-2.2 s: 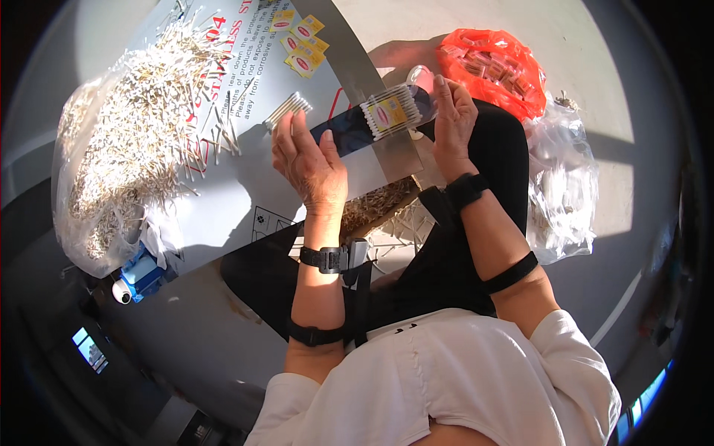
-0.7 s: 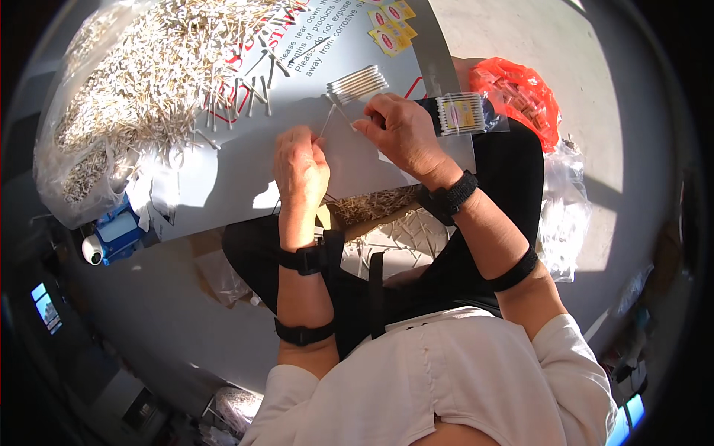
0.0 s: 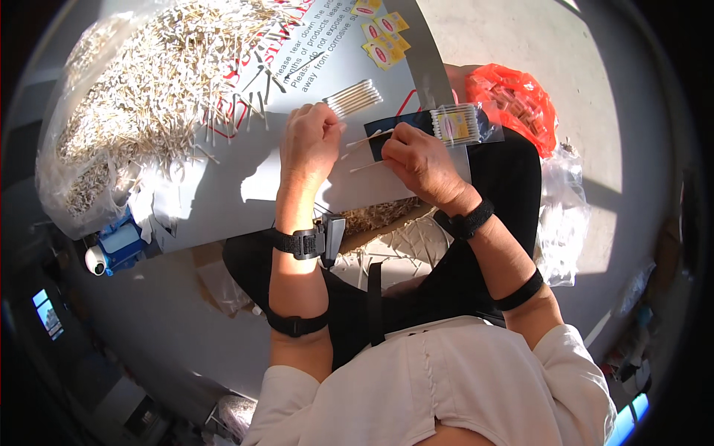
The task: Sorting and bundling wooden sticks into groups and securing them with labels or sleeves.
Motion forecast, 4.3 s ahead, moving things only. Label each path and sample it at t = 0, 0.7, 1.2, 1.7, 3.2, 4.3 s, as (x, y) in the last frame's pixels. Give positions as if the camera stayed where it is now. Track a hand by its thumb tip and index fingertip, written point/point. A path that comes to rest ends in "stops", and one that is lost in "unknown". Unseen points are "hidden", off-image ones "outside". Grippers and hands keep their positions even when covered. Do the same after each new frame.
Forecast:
left hand: (338, 125)/(330, 122) (341, 135)/(340, 133) (272, 88)/(263, 95) (341, 123)/(336, 124) (356, 143)/(352, 143) (343, 116)/(342, 105)
right hand: (392, 161)/(395, 157) (385, 147)/(387, 136) (391, 146)/(392, 145) (390, 155)/(391, 152) (399, 142)/(402, 139) (402, 116)/(402, 102)

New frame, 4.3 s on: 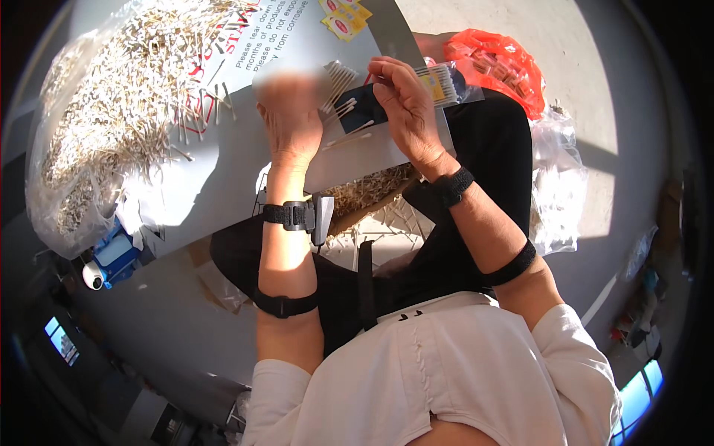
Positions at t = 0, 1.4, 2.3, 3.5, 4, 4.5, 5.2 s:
first bunch of wooden cotton swabs: (335, 81) (338, 107) (347, 109) hidden hidden (357, 107) (357, 104)
left hand: (315, 95)/(313, 83) (295, 92)/(286, 73) (309, 89)/(301, 68) unknown
right hand: (375, 86)/(373, 72) (365, 79)/(354, 61) (362, 72)/(351, 57) (378, 77)/(366, 56) (384, 96)/(373, 69) (388, 122)/(384, 116) (386, 124)/(382, 114)

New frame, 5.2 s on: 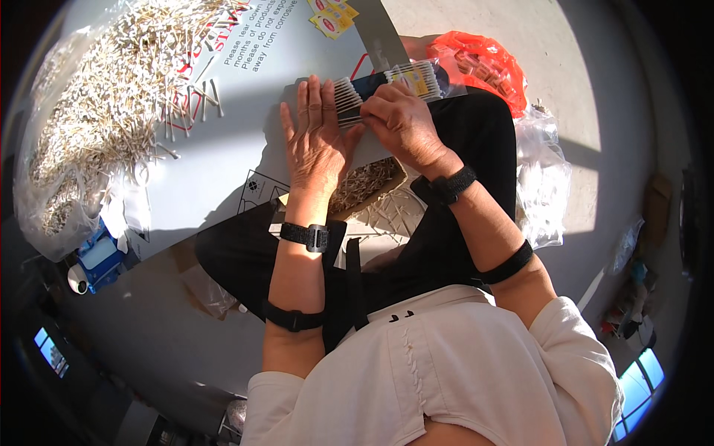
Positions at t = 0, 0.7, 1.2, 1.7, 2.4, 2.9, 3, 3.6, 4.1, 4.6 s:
first bunch of wooden cotton swabs: (341, 100) (342, 104) (342, 103) (342, 103) (343, 104) (343, 104) (343, 104) (343, 101) (376, 94) (381, 93)
right hand: (370, 120)/(366, 110) (367, 108)/(365, 103) (363, 100)/(360, 92) (361, 101)/(361, 95) (359, 96)/(356, 85) (361, 121)/(345, 75) (362, 119)/(346, 78) (402, 95)/(399, 57) (397, 98)/(394, 62) (398, 99)/(392, 62)

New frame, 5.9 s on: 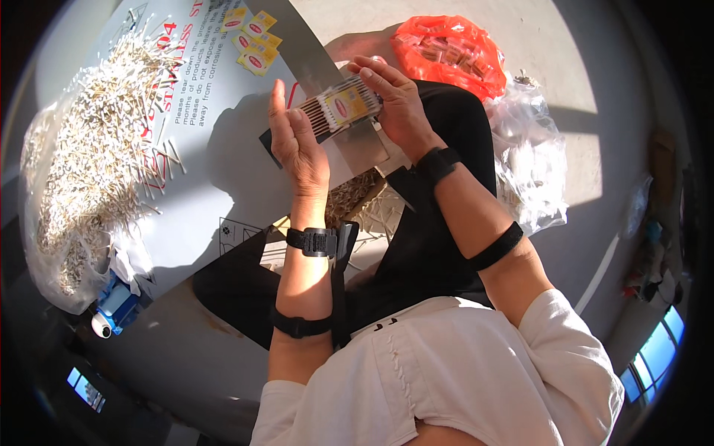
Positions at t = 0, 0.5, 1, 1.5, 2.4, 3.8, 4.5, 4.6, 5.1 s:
first bunch of wooden cotton swabs: (320, 117) (336, 106) (347, 103) hidden hidden hidden hidden hidden hidden
left hand: (298, 105)/(277, 81) (304, 94)/(292, 72) (286, 89)/(304, 57) (205, 147)/(192, 148) (211, 164)/(192, 167) (172, 96)/(164, 106) (183, 137)/(180, 145) (174, 137)/(171, 144) (204, 115)/(196, 123)
right hand: (365, 68)/(355, 56) (364, 69)/(343, 74) (371, 67)/(349, 67) (399, 54)/(402, 36) (269, 152)/(238, 132) (282, 174)/(280, 163) (283, 173)/(283, 162) (278, 175)/(277, 165) (281, 175)/(277, 167)

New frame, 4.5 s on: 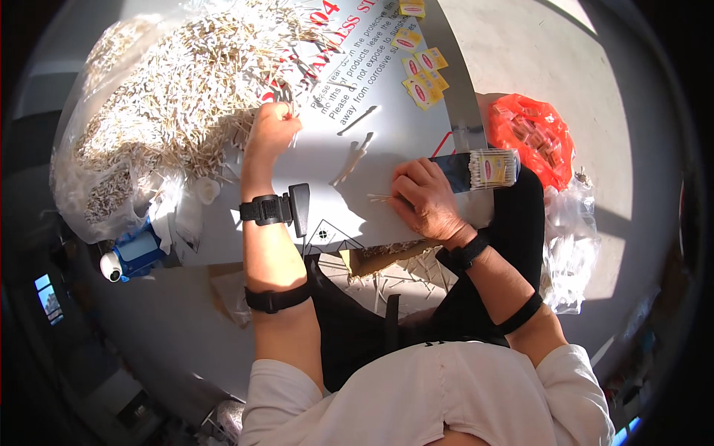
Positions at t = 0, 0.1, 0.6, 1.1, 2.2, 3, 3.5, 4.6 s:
second bunch of wooden cotton swabs: hidden hidden hidden (380, 146) (381, 172) (375, 171) (384, 167) (378, 170)
left hand: (298, 122)/(292, 129) (286, 118)/(280, 123) (332, 113)/(319, 116) (362, 150)/(356, 152) (375, 194)/(368, 163) (349, 161)/(327, 137) (368, 203)/(376, 189) (361, 150)/(363, 147)
right hand: (397, 203)/(403, 194) (393, 203)/(397, 194) (395, 203)/(396, 196) (393, 196)/(397, 191) (411, 176)/(415, 160) (398, 145)/(393, 118) (411, 153)/(409, 132) (404, 171)/(404, 170)

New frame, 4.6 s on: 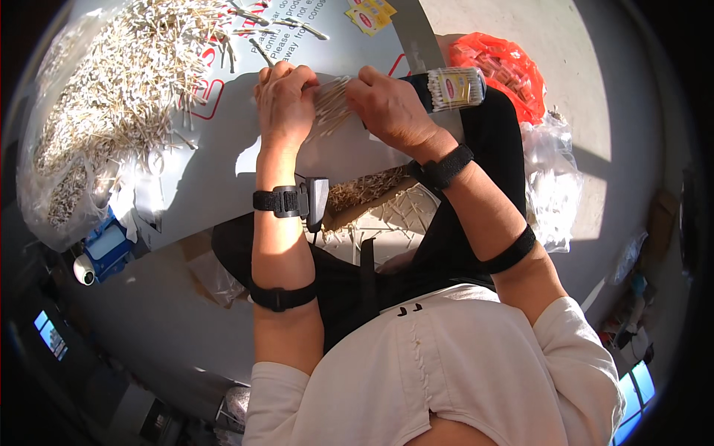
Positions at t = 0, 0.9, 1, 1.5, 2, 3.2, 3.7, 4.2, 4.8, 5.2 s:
left hand: (311, 89)/(313, 85) (320, 96)/(318, 88) (318, 91)/(315, 86) (322, 85)/(318, 82) (306, 73)/(302, 73) (306, 106)/(273, 85) (314, 107)/(316, 93) (306, 93)/(307, 88) (326, 135)/(332, 125) (339, 145)/(338, 136)
right hand: (360, 103)/(360, 101) (356, 72)/(346, 62) (354, 71)/(343, 64) (359, 68)/(353, 63) (362, 69)/(360, 63) (358, 83)/(351, 61) (362, 89)/(357, 84) (369, 78)/(361, 65) (375, 84)/(368, 66) (382, 82)/(370, 69)

